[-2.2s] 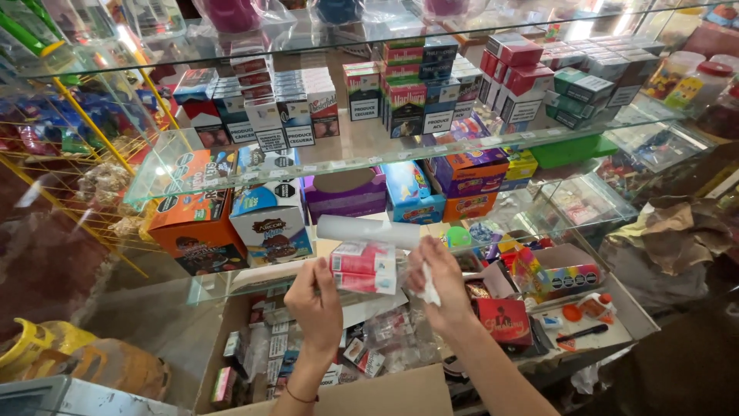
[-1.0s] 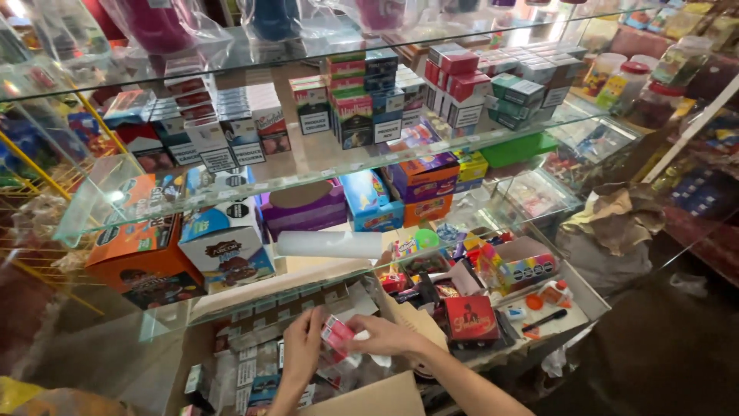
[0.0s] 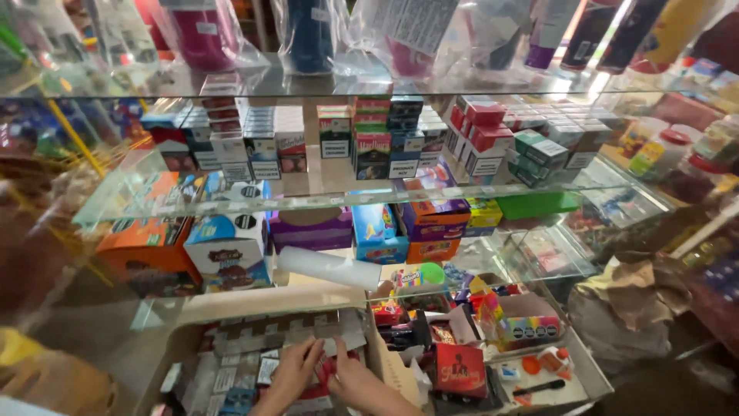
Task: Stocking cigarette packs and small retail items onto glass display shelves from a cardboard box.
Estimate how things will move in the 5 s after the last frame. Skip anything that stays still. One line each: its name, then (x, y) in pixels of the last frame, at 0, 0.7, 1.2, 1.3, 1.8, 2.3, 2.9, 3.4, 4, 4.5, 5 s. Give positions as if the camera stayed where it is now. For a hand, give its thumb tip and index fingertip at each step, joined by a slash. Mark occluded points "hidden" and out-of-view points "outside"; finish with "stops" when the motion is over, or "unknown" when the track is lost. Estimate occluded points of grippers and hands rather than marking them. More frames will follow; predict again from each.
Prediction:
plastic-wrapped bundle of red cigarette packs: (324, 372) (323, 338) (343, 325) (335, 323) (333, 326) (347, 345) (331, 374) (313, 382) stops
red and white cigarette pack: hidden hidden hidden hidden hidden (357, 345) (370, 305) (363, 333) (389, 292) (406, 302) (393, 297)
white tissue: (353, 381) (361, 373) (395, 348) (391, 355) (377, 337) (386, 333) (411, 344) (399, 347) (372, 303) (408, 272) (417, 310)
left hand: (322, 343)/(316, 358) (346, 364)/(305, 317) (372, 343)/(312, 303) (365, 337)/(299, 305) (364, 349)/(301, 311) (366, 359)/(335, 318) (330, 402)/(328, 350) (340, 311)/(372, 302) (359, 303)/(384, 296) (414, 319)/(396, 289) (386, 301)/(380, 278)
right hand: (329, 375)/(335, 338) (350, 331)/(345, 312) (371, 314)/(373, 322) (361, 331)/(363, 337) (348, 332)/(351, 298) (357, 336)/(346, 312) (396, 294)/(384, 286) (376, 305)/(367, 295) (370, 342)/(357, 319) (418, 287)/(405, 261) (416, 314)/(416, 283)

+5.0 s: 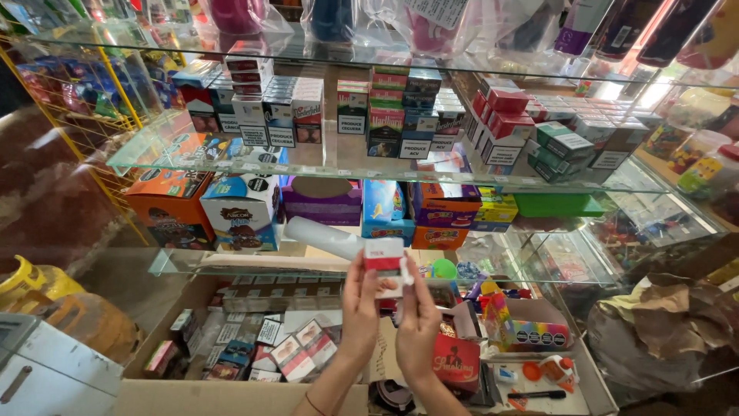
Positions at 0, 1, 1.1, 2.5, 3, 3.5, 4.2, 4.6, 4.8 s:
plastic-wrapped bundle of red cigarette packs: (304, 351) (304, 351) (304, 351) (304, 351) (304, 351) (304, 351) (304, 351) (319, 350) (320, 340)
red and white cigarette pack: (383, 268) (366, 247) (367, 245) (670, 154) (660, 136) (651, 127) hidden hidden hidden
white tissue: (405, 283) (373, 261) (369, 273) (709, 158) hidden hidden (612, 224) (455, 266) (389, 301)
left hand: (375, 270)/(375, 249) (350, 242)/(387, 237) (353, 241)/(388, 243) (427, 194)/(429, 179) (413, 182)/(419, 173) (413, 183)/(419, 176) (337, 288)/(334, 297) (328, 373)/(315, 311) (330, 359)/(308, 311)
right hand: (404, 286)/(409, 258) (362, 303)/(382, 240) (357, 306)/(371, 250) (697, 170)/(712, 152) (683, 147)/(668, 137) (664, 137)/(655, 124) (617, 197)/(610, 192) (438, 261)/(440, 259) (376, 302)/(383, 308)

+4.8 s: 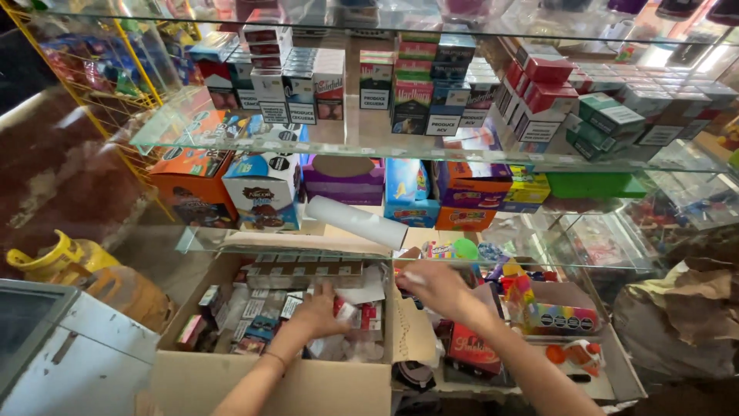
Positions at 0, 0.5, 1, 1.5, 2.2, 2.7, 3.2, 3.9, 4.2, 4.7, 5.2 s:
plastic-wrapped bundle of red cigarette packs: (343, 314) (346, 301) (334, 328) stops
red and white cigarette pack: hidden (362, 297) (383, 311) (392, 285) (406, 281) (423, 267) (420, 255) (425, 257) (432, 271) (421, 248) (436, 257)
white tissue: (413, 278) (396, 316) (427, 306) (399, 266) (420, 263) (445, 262) (436, 268) (435, 269) (444, 263) (417, 292) (454, 269)
left hand: (353, 333)/(331, 286) (365, 322)/(350, 268) (358, 267)/(387, 274) (390, 259)/(420, 257) (385, 262)/(415, 259) (406, 251)/(427, 251) (399, 249)/(423, 246) (423, 259)/(436, 242) (427, 276)/(437, 251) (401, 243)/(432, 233) (424, 266)/(425, 232)
right hand: (399, 280)/(407, 285) (365, 291)/(364, 278) (388, 287)/(377, 289) (391, 274)/(378, 269) (380, 344)/(383, 269) (466, 250)/(446, 206) (441, 275)/(445, 243) (442, 273)/(438, 249) (449, 257)/(437, 240) (430, 301)/(422, 275) (456, 268)/(450, 240)

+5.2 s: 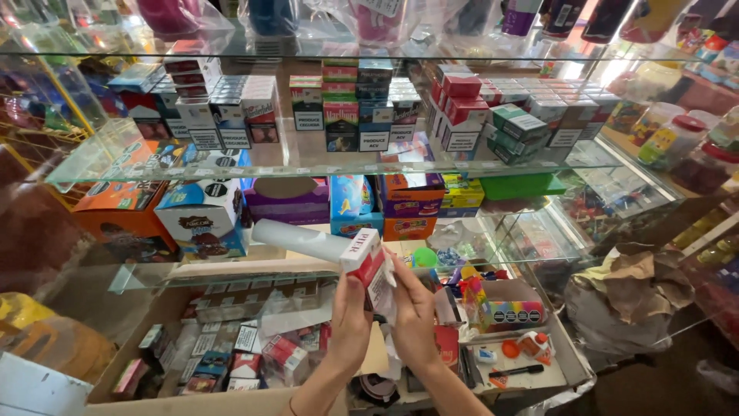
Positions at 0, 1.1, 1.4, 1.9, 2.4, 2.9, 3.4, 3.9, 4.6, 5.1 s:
red and white cigarette pack: (367, 268) (653, 138) (628, 116) (604, 107) stops
white tissue: (390, 277) hidden hidden hidden hidden hidden hidden hidden (574, 212) (584, 218)
green Pier cigarette pack: (520, 121) (520, 121) (520, 121) (520, 121) (520, 121) (515, 120) (520, 121) (517, 117) (560, 121) (569, 131)
green Pier cigarette pack: (514, 140) (514, 140) (514, 140) (514, 140) (514, 140) (510, 136) (510, 138) (510, 134) (554, 143) (565, 157)
green Pier cigarette pack: (508, 154) (508, 154) (508, 154) (508, 154) (508, 154) (501, 148) (504, 152) (504, 147) (547, 164) (556, 180)
left hand: (355, 277)/(362, 245) (408, 190)/(397, 144) (379, 158)/(364, 113) (378, 158)/(368, 118) stops
right hand: (391, 277)/(386, 251) (593, 150)/(638, 135) (603, 128)/(623, 124) (618, 128)/(620, 115) (500, 155)/(555, 121) (499, 140)/(538, 116) (515, 128)/(541, 119) (499, 153)/(537, 110) (553, 168)/(570, 137) (591, 190)/(562, 165)

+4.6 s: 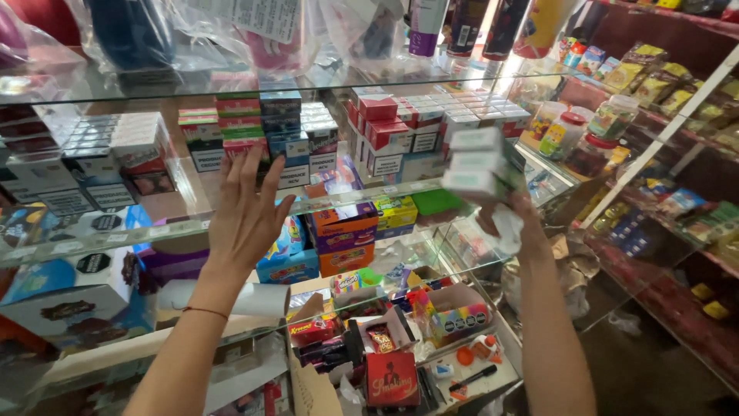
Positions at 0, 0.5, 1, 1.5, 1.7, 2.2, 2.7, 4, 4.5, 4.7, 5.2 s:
white tissue: (505, 229) (514, 236) hidden hidden hidden (510, 145) hidden hidden (462, 165) (484, 154) hidden
green Pier cigarette pack: (478, 141) (488, 153) (530, 117) (424, 149) (431, 148) (482, 127) (492, 103) (494, 93) stops
green Pier cigarette pack: (476, 162) (487, 176) (522, 131) (424, 166) (430, 166) (430, 169) (428, 170) (434, 177) (439, 173) (448, 156) (494, 82)
green Pier cigarette pack: (472, 183) (483, 199) (514, 144) (423, 179) (427, 180) (426, 191) (426, 190) (428, 193) (424, 187) (430, 180) (433, 176)
left hand: (293, 194)/(281, 160) (295, 193)/(281, 160) (293, 194)/(282, 159) (401, 201)/(414, 159) (416, 198)/(430, 151) (420, 205)/(430, 159) (419, 208)/(429, 167) (424, 206)/(426, 166) (426, 202)/(427, 164) (424, 202)/(424, 154) (417, 203)/(425, 180)
right hand: (479, 188)/(489, 155) (517, 208)/(486, 184) (510, 156)/(552, 116) (412, 191)/(439, 150) (444, 191)/(447, 145) (481, 131)/(483, 127) (501, 87)/(518, 90) (470, 184)/(419, 154) (466, 187)/(445, 167) (472, 179)/(465, 152) (495, 97)/(512, 87)

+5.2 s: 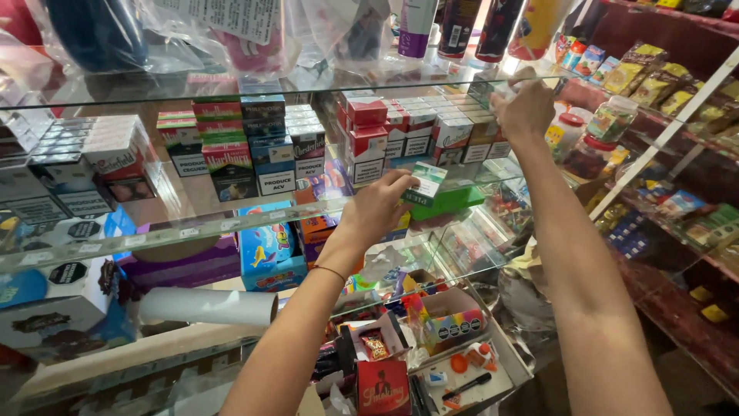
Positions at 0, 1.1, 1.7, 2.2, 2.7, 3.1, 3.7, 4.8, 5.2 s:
green Pier cigarette pack: (424, 183) (426, 171) (496, 75) (490, 72) (490, 72) (502, 73) (502, 73) (502, 73) hidden
left hand: (408, 210)/(416, 186) (415, 183)/(405, 171) (419, 190)/(405, 158) (419, 194)/(409, 185) (410, 186)/(399, 166) (380, 161)/(354, 130) (367, 164)/(362, 143) (326, 326)/(328, 309) outside
right hand: (490, 99)/(508, 90) (432, 189)/(436, 168) (504, 81)/(541, 81) (499, 81)/(539, 75) (500, 89)/(515, 90) (388, 165)/(395, 152) (381, 146)/(383, 147) (400, 147)/(407, 134) (404, 186)/(406, 177)

